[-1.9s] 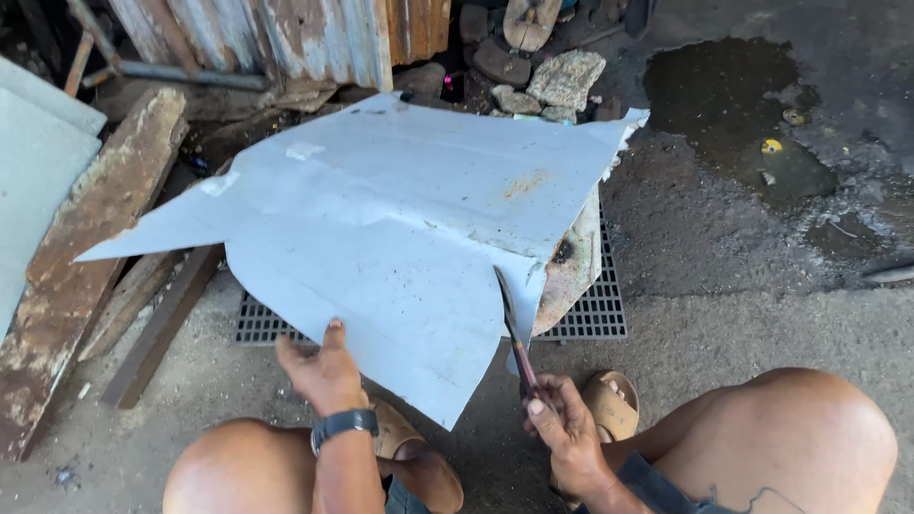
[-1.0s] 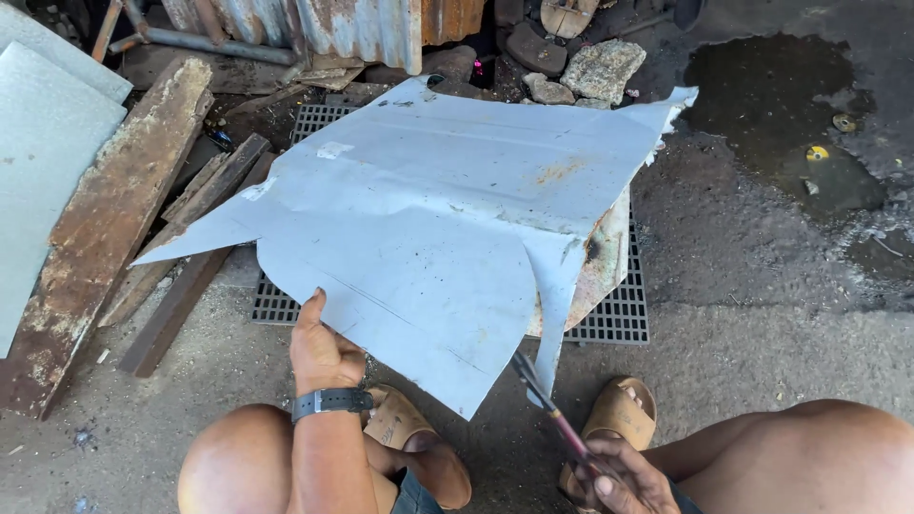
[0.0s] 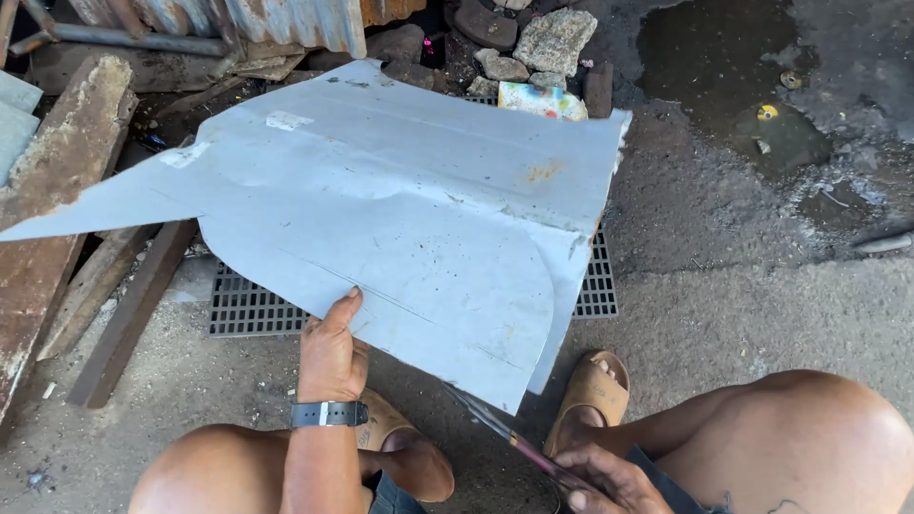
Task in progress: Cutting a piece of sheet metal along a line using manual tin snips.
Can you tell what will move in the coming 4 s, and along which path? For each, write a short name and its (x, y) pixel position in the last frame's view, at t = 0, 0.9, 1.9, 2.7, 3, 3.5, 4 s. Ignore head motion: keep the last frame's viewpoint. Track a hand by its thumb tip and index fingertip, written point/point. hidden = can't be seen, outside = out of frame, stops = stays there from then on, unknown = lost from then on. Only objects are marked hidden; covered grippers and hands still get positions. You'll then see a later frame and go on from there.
pale blue-grey metal sheet: (400, 214) (400, 217) (409, 231) (398, 199) stops
tin snips with dark red handles: (521, 445) (625, 276) hidden hidden hidden hidden (666, 277)
left hand: (349, 297)/(346, 297) (334, 268)/(337, 265) (386, 345)/(387, 321) (391, 337)/(390, 345) (392, 345)/(309, 338) (438, 278)/(395, 252) (438, 286)/(394, 256)
right hand: (576, 494)/(560, 467) (655, 251)/(642, 247) (643, 290)/(640, 253) (571, 288)/(581, 261) (567, 291)/(578, 259) (571, 288)/(588, 275) (692, 282)/(672, 275)

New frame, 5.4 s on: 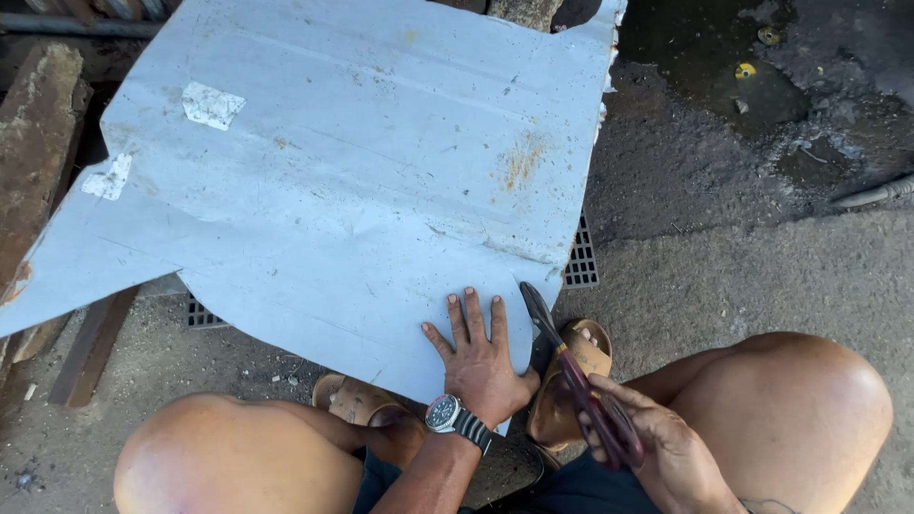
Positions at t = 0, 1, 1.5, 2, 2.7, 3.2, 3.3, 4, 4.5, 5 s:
pale blue-grey metal sheet: (354, 186) (361, 203) stops
tin snips with dark red handles: (574, 371) (601, 364) (567, 351) (561, 351) (560, 346) stops
left hand: (533, 378)/(493, 302) (533, 398)/(500, 311) (534, 397)/(504, 312) stops
right hand: (634, 421)/(592, 386) (644, 392)/(600, 394) (588, 384)/(559, 371) (572, 394)/(560, 361) (574, 395)/(565, 358) (582, 388)/(568, 357) (583, 393)/(571, 358) (628, 366)/(576, 358) (598, 385)/(574, 352) (625, 366)/(578, 353)

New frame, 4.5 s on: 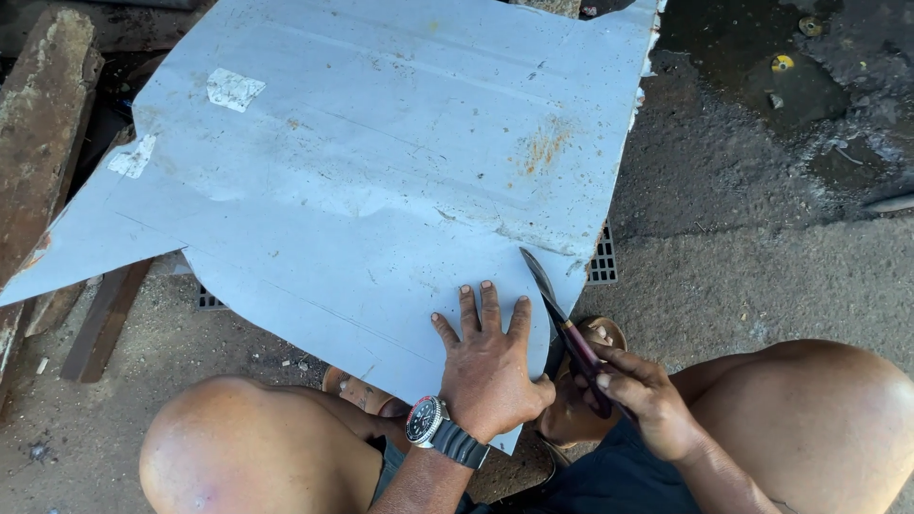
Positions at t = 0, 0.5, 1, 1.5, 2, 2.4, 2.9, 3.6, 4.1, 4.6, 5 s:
tin snips with dark red handles: (571, 334) (577, 337) (568, 329) (568, 324) (562, 324) (566, 326) (559, 319) (558, 315) (555, 312) (557, 310) (565, 313)
right hand: (609, 382)/(585, 347) (639, 364)/(590, 348) (587, 366)/(580, 338) (628, 351)/(585, 334) (593, 379)/(578, 342) (627, 368)/(585, 340) (573, 363)/(570, 331) (613, 353)/(576, 326) (578, 361)/(569, 330) (585, 352)/(567, 327) (591, 355)/(580, 328)

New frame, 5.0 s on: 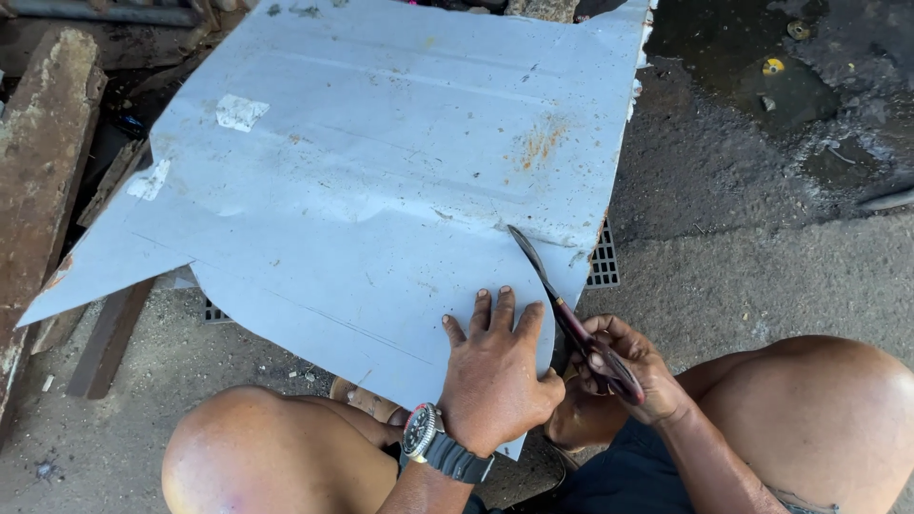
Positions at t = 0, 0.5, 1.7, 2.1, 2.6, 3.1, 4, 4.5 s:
tin snips with dark red handles: (567, 314) (562, 307) (535, 329) (538, 332) (544, 333) (548, 329) (544, 326) (542, 324)
left hand: (545, 377)/(533, 303) (546, 372)/(532, 302) (555, 443)/(558, 422) (568, 395)/(538, 333) (548, 375)/(502, 281) (537, 370)/(506, 283) (525, 373)/(528, 288) (526, 366)/(525, 285)
right hand: (593, 355)/(582, 329) (587, 345)/(581, 323) (546, 371)/(545, 353) (559, 370)/(554, 354) (558, 374)/(557, 352) (561, 373)/(561, 352) (555, 369)/(554, 334) (566, 361)/(553, 333)

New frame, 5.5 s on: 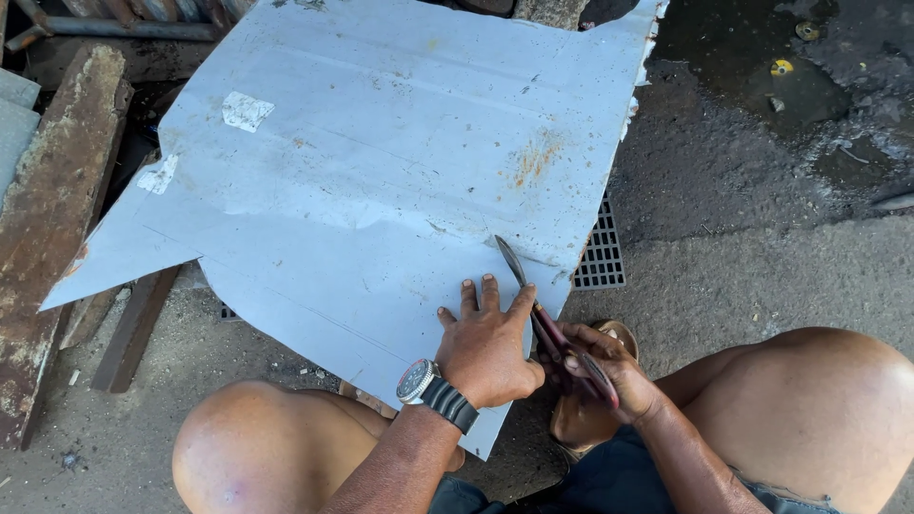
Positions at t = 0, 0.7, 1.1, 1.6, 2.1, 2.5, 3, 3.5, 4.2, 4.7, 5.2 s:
left hand: (529, 370)/(528, 286) (525, 369)/(524, 287) (525, 371)/(524, 287) (528, 365)/(526, 285) (525, 364)/(525, 286) (526, 362)/(530, 288) (529, 360)/(533, 283) (534, 360)/(533, 276) (539, 366)/(536, 282) (545, 358)/(535, 286) (545, 361)/(536, 290)

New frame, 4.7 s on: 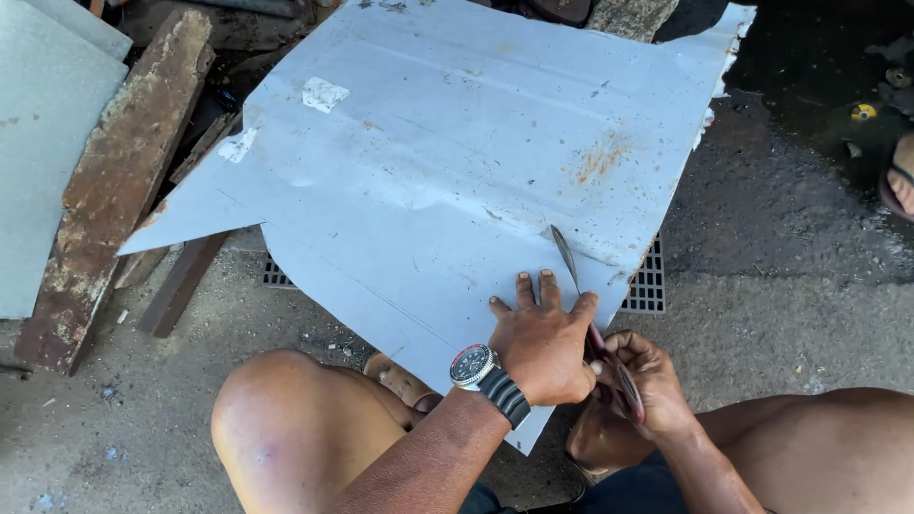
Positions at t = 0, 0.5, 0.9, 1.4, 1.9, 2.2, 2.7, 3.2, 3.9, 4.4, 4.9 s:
tin snips with dark red handles: (593, 326) (593, 322) (594, 322) (591, 316) (585, 324) (588, 321) (592, 314) (594, 312) (576, 320) (575, 322) (585, 319)
left hand: (588, 366)/(585, 292) (587, 369)/(586, 296) (575, 370)/(583, 294) (586, 365)/(583, 296) (588, 362)/(590, 282) (576, 365)/(591, 281) (578, 363)/(591, 276) (583, 356)/(592, 283) (403, 384)/(379, 350) (589, 429)/(611, 425) (412, 419)/(408, 397)
right hand: (600, 366)/(607, 351) (601, 369)/(608, 354) (621, 362)/(607, 343) (599, 371)/(594, 335) (593, 364)/(594, 339) (632, 350)/(595, 333) (606, 353)/(596, 333) (597, 351)/(607, 330) (581, 363)/(585, 343) (581, 359)/(583, 343) (591, 356)/(595, 341)

